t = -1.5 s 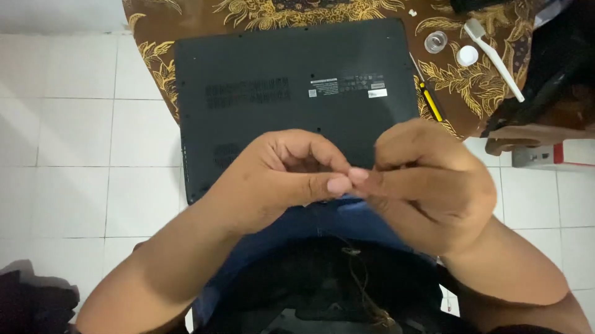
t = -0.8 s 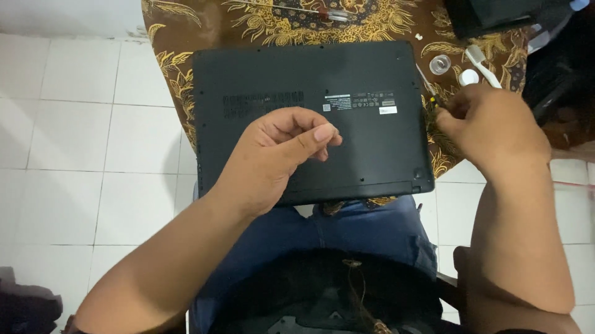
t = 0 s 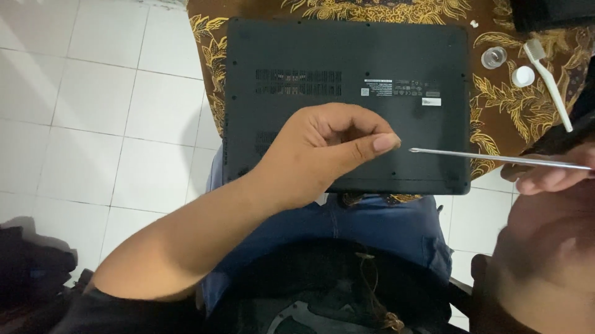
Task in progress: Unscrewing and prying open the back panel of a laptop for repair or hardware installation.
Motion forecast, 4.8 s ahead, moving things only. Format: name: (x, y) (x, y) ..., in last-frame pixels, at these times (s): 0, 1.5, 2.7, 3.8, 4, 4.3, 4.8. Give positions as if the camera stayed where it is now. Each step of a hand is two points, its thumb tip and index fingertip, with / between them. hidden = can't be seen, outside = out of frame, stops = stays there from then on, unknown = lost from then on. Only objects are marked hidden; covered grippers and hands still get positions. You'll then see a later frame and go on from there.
yellow and black screwdriver: (539, 162) (534, 126) (442, 99) (415, 96) (433, 77) (443, 80) (425, 89)
tiny screw: (400, 144) (424, 132) (361, 129) hidden hidden hidden hidden
left hand: (386, 140)/(395, 143) (362, 163)/(361, 101) (370, 159)/(364, 109) (399, 112)/(384, 127) (398, 112)/(392, 123) (412, 120)/(386, 133) (401, 122)/(400, 117)
right hand: outside/(568, 175) (591, 172)/(574, 119) (465, 93)/(467, 78) (430, 103)/(419, 80) (403, 75)/(429, 57) (410, 70)/(423, 71) (423, 98)/(426, 72)

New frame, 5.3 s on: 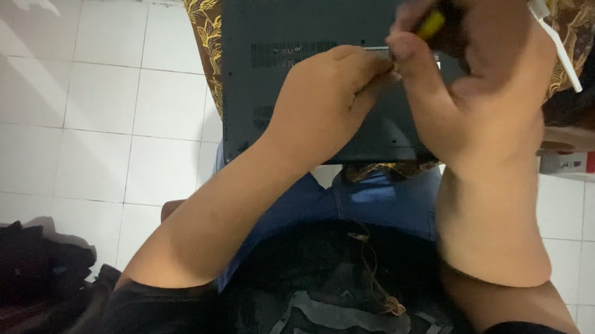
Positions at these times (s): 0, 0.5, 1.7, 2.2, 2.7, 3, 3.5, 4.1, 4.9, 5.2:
yellow and black screwdriver: (423, 26) (395, 42) outside (529, 26) (511, 14) (514, 8) (557, 6) (492, 199) (556, 145) (557, 156)
tiny screw: hidden hidden hidden hidden hidden hidden hidden (434, 175) (414, 133) (410, 137)
left hand: (385, 76)/(389, 76) (385, 68)/(380, 77) (360, 154)/(392, 123) (370, 185)/(373, 90) (357, 175)/(367, 93) (355, 174)/(365, 93) (368, 150)/(366, 95) (427, 168)/(444, 168) (402, 128)/(407, 135) (400, 131)/(404, 137)

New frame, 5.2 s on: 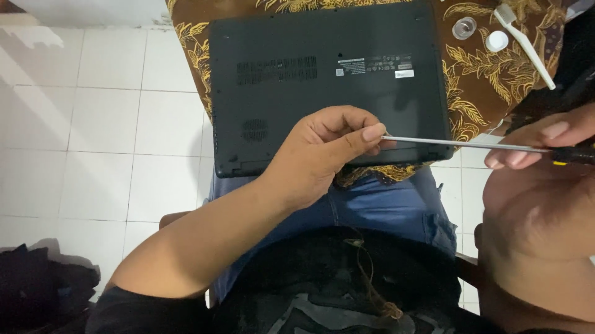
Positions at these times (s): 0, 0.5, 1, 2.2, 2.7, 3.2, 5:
yellow and black screwdriver: (525, 148) (526, 149) (520, 116) (496, 22) (398, 2) (380, 13) (365, 1)
tiny screw: (384, 137) (387, 128) (388, 128) (389, 55) (347, 51) (345, 56) hidden
left hand: (375, 132)/(379, 138) (371, 127)/(379, 130) (376, 133)/(378, 132) (355, 146)/(327, 77) (357, 153)/(328, 80) (361, 153)/(332, 82) (359, 16)/(366, 9)
right hand: outside/(553, 137) (571, 194)/(564, 143) (586, 124)/(562, 98) (559, 7)/(532, 0) outside outside outside/(394, 5)

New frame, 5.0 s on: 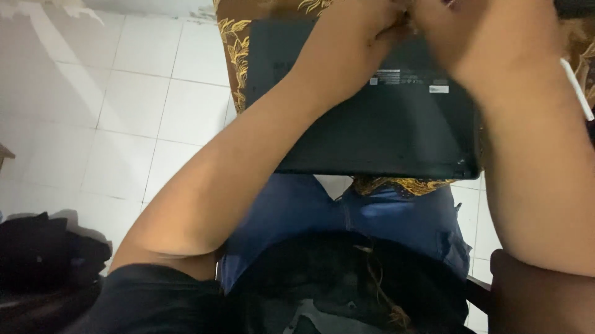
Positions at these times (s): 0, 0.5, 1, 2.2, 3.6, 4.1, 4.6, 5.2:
yellow and black screwdriver: (407, 16) (398, 16) hidden (515, 51) (507, 88) (518, 77) outside outside
left hand: (401, 30)/(409, 24) (398, 30)/(390, 42) (381, 92)/(383, 24) (464, 90)/(474, 16) (469, 98)/(474, 18) unknown
right hand: outside/(435, 22) (418, 5)/(436, 32) (517, 39)/(528, 27) (504, 61)/(528, 49) (489, 95)/(500, 88) (497, 84)/(507, 67) (555, 116)/(583, 118) (543, 205)/(541, 166)

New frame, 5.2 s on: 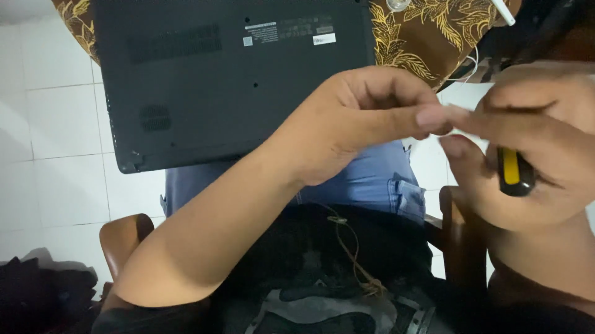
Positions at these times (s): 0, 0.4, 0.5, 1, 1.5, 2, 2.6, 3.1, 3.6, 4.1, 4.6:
yellow and black screwdriver: (512, 169) (518, 161) (519, 160) (524, 153) (517, 151) (511, 157) (509, 140) (509, 126) (495, 123) (463, 116) (456, 116)
tiny screw: (449, 115) (426, 127) (426, 127) (426, 132) (428, 132) (422, 136) (413, 133) (404, 130) (400, 134) (382, 132) (380, 134)
left hand: (434, 120)/(444, 119) (410, 121)/(411, 134) (412, 122)/(415, 134) (415, 130)/(420, 139) (416, 129)/(418, 141) (413, 128)/(415, 136) (418, 134)/(419, 135) (423, 149)/(415, 116) (373, 155)/(379, 73) (372, 149)/(377, 72) (373, 150)/(376, 75)

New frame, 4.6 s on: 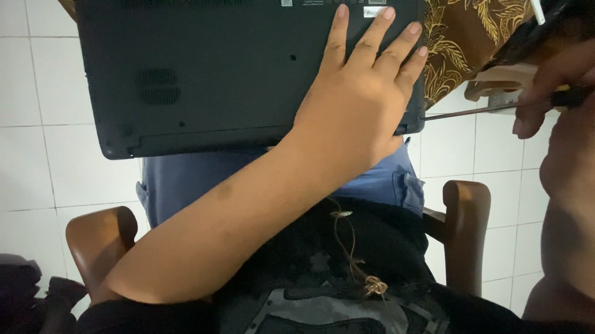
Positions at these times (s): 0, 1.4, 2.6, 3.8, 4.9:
yellow and black screwdriver: (521, 104) (515, 98) (531, 88) (534, 77) (552, 95)
left hand: (404, 135)/(427, 51) (403, 135)/(427, 48) (442, 102)/(426, 118) (460, 112)/(433, 122) (429, 163)/(452, 79)
right hand: outside/(527, 104) (590, 81)/(543, 83) (539, 94)/(543, 86) (549, 96)/(568, 28) outside/(569, 73)

